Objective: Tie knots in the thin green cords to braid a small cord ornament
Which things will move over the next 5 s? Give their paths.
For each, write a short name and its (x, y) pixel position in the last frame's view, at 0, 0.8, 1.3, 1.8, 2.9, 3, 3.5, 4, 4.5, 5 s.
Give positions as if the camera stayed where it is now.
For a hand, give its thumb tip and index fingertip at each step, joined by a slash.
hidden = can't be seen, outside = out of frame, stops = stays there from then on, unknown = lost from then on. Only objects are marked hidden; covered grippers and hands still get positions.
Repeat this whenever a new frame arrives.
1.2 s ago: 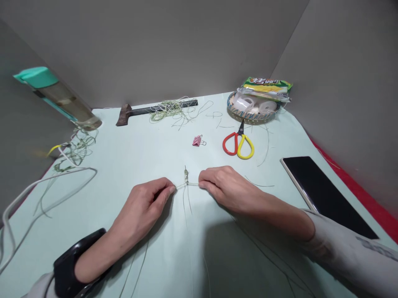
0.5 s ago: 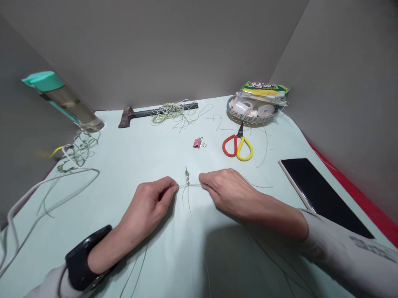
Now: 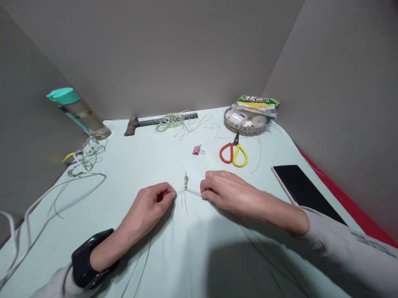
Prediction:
left hand: (181, 192)/(174, 201) (193, 228)/(188, 253) (184, 200)/(187, 200) (188, 206)/(187, 196) unknown
right hand: (196, 196)/(203, 196) (189, 198)/(197, 207) (188, 199)/(196, 207) (186, 202)/(193, 211) (188, 202)/(195, 213) (188, 200)/(194, 212) (189, 199)/(196, 211) (193, 204)/(193, 207) (232, 181)/(240, 194) (194, 205)/(186, 206)

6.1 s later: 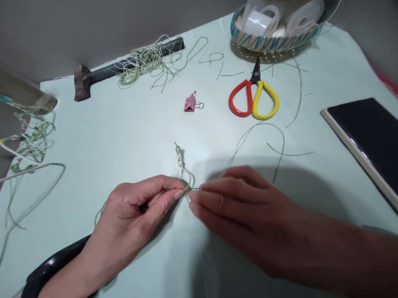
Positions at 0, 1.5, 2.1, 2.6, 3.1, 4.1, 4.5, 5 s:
left hand: (180, 191)/(187, 200) (181, 192)/(192, 201) (182, 196)/(184, 212) (174, 198)/(188, 195) (195, 230)/(192, 230) (181, 225)/(186, 241) (191, 248)/(206, 222) (140, 192)/(155, 200)
right hand: (219, 214)/(193, 212) (198, 190)/(194, 198) (200, 187)/(194, 202) (201, 187)/(200, 205) (199, 186)/(203, 204) (194, 194)/(194, 208) (201, 190)/(195, 208) (197, 192)/(196, 213)

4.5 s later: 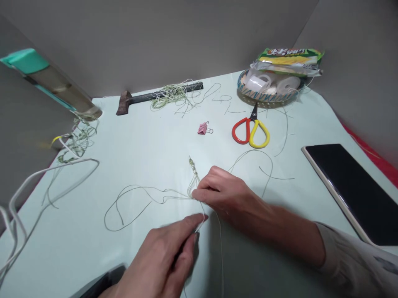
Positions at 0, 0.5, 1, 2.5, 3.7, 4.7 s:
left hand: (194, 236)/(206, 221) (171, 182)/(176, 191) (192, 199)/(190, 179) (187, 188)/(195, 193) (159, 198)/(160, 217) (173, 136)/(169, 140)
right hand: (206, 192)/(200, 207) (203, 194)/(199, 211) (197, 188)/(196, 199) (201, 193)/(198, 203) (204, 192)/(199, 199) (223, 201)/(202, 214)

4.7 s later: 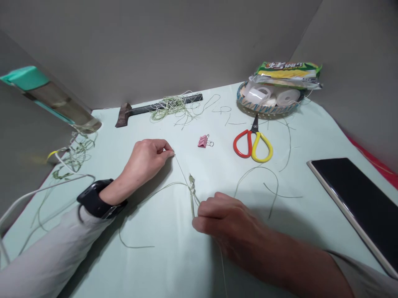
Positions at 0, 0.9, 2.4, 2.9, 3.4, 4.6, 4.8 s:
braided green cord ornament: (193, 191) (195, 193) (193, 197) (193, 201) (189, 196) stops
left hand: (173, 150)/(169, 153) (181, 229)/(199, 219) (183, 226)/(201, 238) (180, 233)/(198, 248) (187, 218)/(189, 234) (187, 216)/(189, 232) (186, 214)/(190, 228)
right hand: (227, 226)/(205, 243) (202, 221)/(203, 237) (232, 269)/(210, 281) (206, 253)/(197, 261) (206, 210)/(194, 211) (200, 209)/(197, 226) (197, 209)/(198, 219)

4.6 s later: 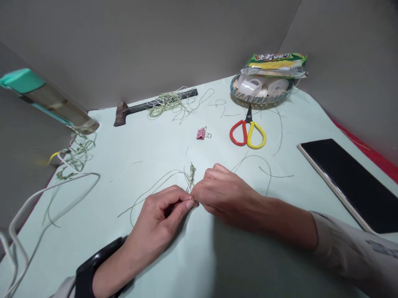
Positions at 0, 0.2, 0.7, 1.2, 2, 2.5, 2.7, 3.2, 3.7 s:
left hand: (192, 199)/(195, 213) (191, 198)/(195, 210) (190, 199)/(195, 201) (192, 198)/(197, 204) (191, 198)/(190, 207) (193, 198)/(193, 207) (193, 199)/(193, 208) (189, 200)/(192, 200) (188, 201)/(193, 216)
right hand: (203, 192)/(201, 208) (200, 193)/(201, 201) (202, 196)/(200, 197) (203, 192)/(199, 194) (198, 202)/(202, 206) (217, 203)/(213, 211) (231, 198)/(233, 209) (234, 141)/(235, 143) (208, 131)/(211, 125)

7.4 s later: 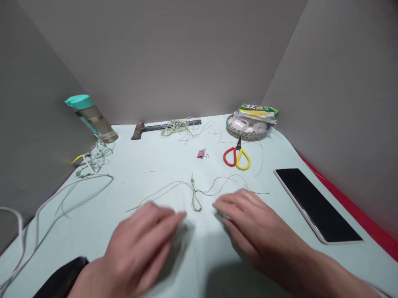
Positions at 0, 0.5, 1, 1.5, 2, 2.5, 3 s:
left hand: (168, 235)/(182, 223) (179, 183)/(183, 180) (174, 184)/(178, 189) (175, 184)/(175, 187) (179, 191)/(185, 197) (186, 183)/(190, 186) (184, 185)/(187, 187)
right hand: (229, 221)/(212, 217) (209, 191)/(205, 194) (209, 188)/(208, 197) (209, 189)/(206, 196) (209, 191)/(209, 200) stops

